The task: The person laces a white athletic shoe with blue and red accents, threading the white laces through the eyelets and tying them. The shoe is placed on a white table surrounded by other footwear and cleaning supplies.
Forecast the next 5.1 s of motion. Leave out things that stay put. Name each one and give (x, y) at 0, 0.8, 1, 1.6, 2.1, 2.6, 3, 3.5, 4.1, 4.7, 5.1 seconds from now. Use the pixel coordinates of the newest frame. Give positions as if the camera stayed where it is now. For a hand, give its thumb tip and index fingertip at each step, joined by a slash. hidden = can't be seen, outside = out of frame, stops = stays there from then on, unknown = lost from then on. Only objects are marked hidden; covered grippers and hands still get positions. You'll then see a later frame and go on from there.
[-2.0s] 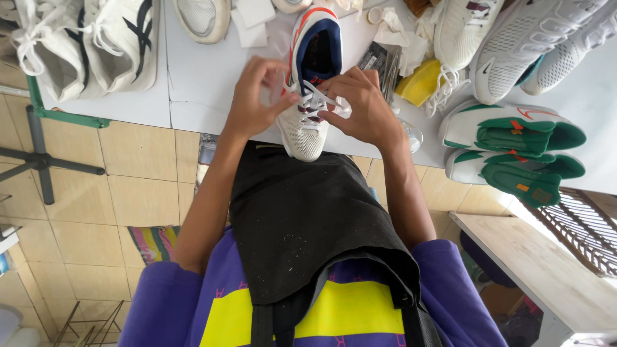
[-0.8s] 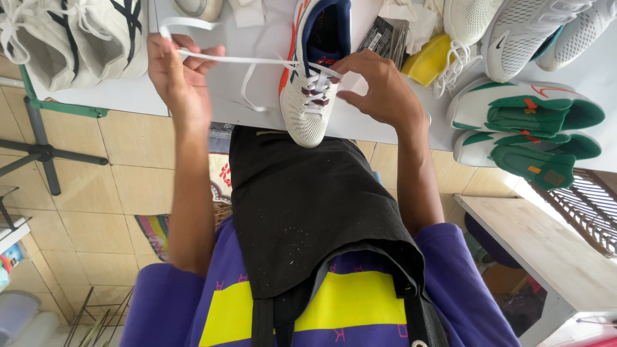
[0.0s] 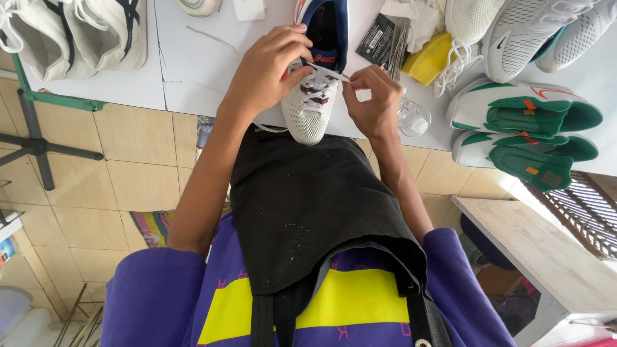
white sneaker with blue and red accents: (315, 66) (319, 68) (320, 68) (320, 70) (319, 67) (322, 69) (322, 69) (322, 67) (331, 73) stops
white shoelace: (320, 80) (326, 82) (328, 84) (321, 81) (315, 76) (322, 79) (316, 78) (325, 89) (343, 95) (332, 76) (335, 87)
left hand: (313, 70)/(309, 62) (327, 67)/(322, 80) (324, 72)/(321, 78) (312, 59)/(308, 52) (293, 56)/(290, 69) (298, 55)/(296, 68) (298, 81)/(286, 58) (308, 75)/(317, 60) (333, 87)/(315, 90) (238, 38)/(243, 43) (337, 81)/(337, 76)
right hand: (347, 80)/(351, 91) (347, 71)/(347, 90) (347, 80)/(346, 81) (341, 78)/(346, 86) (329, 56)/(335, 68) (335, 59)/(336, 65) (317, 72)/(327, 60) (348, 99)/(348, 97) (397, 86)/(396, 85) (391, 73)/(397, 72) (354, 69)/(362, 66)

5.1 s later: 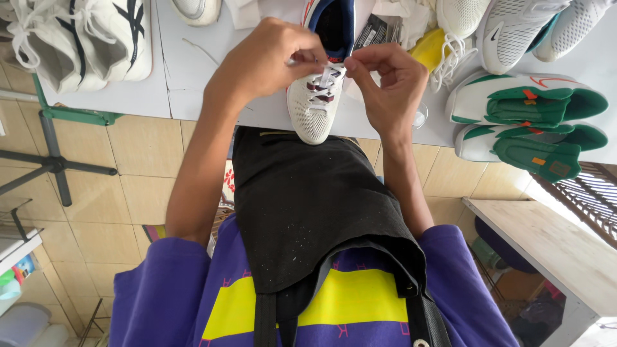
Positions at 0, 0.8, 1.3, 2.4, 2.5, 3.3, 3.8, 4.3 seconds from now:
left hand: (327, 75)/(326, 70) (331, 51)/(324, 56) (341, 58)/(338, 66) (319, 73)/(312, 70) (321, 75)/(317, 68) (305, 69)/(300, 69) (314, 82)/(317, 68) (323, 73)/(310, 76)
right hand: (342, 60)/(349, 57) (358, 55)/(360, 46) (353, 66)/(352, 61) (379, 85)/(376, 94) (365, 85)/(379, 59) (355, 79)/(365, 47) (374, 71)/(375, 86) (354, 67)/(356, 65)

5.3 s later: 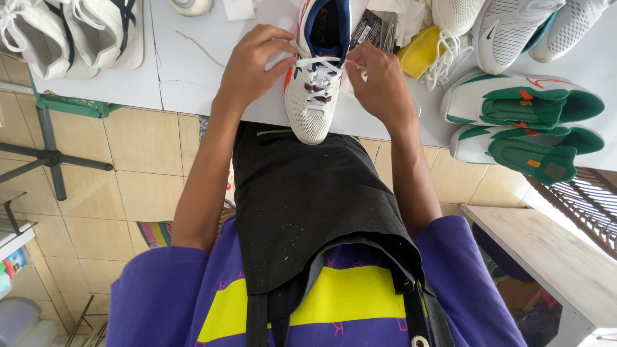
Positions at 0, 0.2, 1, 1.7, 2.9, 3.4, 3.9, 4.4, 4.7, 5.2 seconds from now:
white sneaker with blue and red accents: (317, 67) (317, 67) (320, 70) (320, 70) (320, 70) (317, 69) (313, 70) (315, 72) (317, 72) (317, 80)
white shoelace: (320, 73) (318, 75) (326, 84) (350, 166) (326, 88) (317, 81) stops
left hand: (297, 56)/(295, 46) (298, 61)/(300, 44) (245, 90)/(259, 117) unknown
right hand: (350, 62)/(350, 61) (350, 59)/(352, 69) (399, 89)/(382, 90) (533, 1)/outside (366, 88)/(367, 73) (330, 73)/(336, 67) (340, 76)/(340, 64) (326, 50)/(330, 65) (327, 51)/(336, 65) (326, 55)/(336, 69)

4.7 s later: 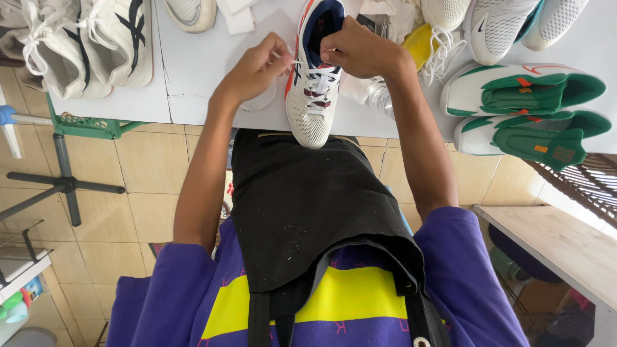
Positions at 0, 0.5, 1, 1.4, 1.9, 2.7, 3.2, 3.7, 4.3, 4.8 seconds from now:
white sneaker with blue and red accents: (314, 71) (315, 77) (319, 94) (319, 94) (319, 94) (319, 94) (319, 94) (311, 80) stops
white shoelace: (317, 82) (315, 85) (314, 91) (361, 116) (343, 161) (347, 156) (331, 138) (314, 88) stops
left hand: (294, 58)/(288, 60) (294, 63)/(292, 73) (238, 82)/(231, 100) (254, 81)/(283, 148) outside unknown
right hand: (323, 54)/(332, 67) (322, 58)/(332, 70) (336, 92)/(342, 57) (382, 110)/(370, 107) (459, 9)/(490, 3) outside outside (326, 89)/(328, 85) (335, 86)/(338, 88) (324, 101)/(323, 106)

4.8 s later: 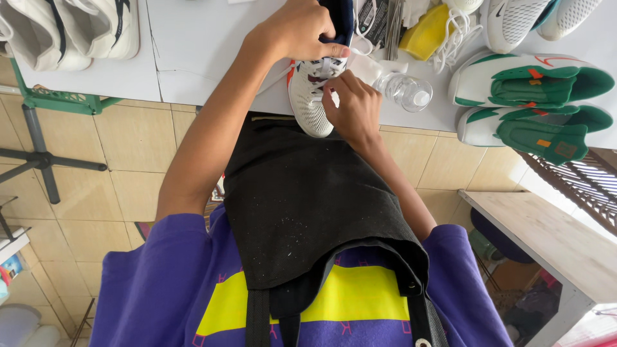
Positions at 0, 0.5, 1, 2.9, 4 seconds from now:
white sneaker with blue and red accents: (319, 58) (317, 60) (314, 64) (317, 74) (321, 74)
white shoelace: (326, 71) (325, 71) (323, 72) (325, 92) (321, 78)
left hand: (350, 55)/(304, 39) (347, 51)/(306, 43) (348, 53)/(311, 52) unknown
right hand: (330, 85)/(329, 90) (325, 94)/(325, 95) (326, 90)/(332, 95) (323, 112)/(331, 105) (333, 98)/(329, 96)

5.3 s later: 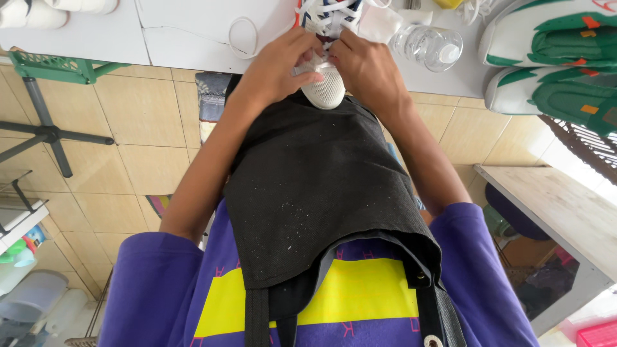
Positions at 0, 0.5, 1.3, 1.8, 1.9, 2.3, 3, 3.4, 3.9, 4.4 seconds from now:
white sneaker with blue and red accents: (327, 28) (333, 22) (341, 26) (340, 24) (339, 22) (337, 13) stops
white shoelace: (327, 26) (333, 22) (351, 24) (346, 21) (346, 19) (339, 22) stops
left hand: (324, 77)/(319, 56) (311, 71)/(315, 50) (321, 45)/(324, 49) (330, 36)/(333, 33) (336, 37)/(336, 30) (324, 47)/(322, 45) (318, 24)/(319, 14) (324, 23)/(322, 14) (319, 19)/(320, 18) (322, 26)/(317, 32)
right hand: (335, 51)/(340, 57) (344, 47)/(348, 54) (357, 56)/(358, 58) (332, 73)/(363, 43) (333, 73)/(362, 43) (343, 58)/(357, 48) (346, 38)/(349, 31) (354, 34)/(358, 43) (355, 35)/(354, 39) (360, 23)/(367, 13)

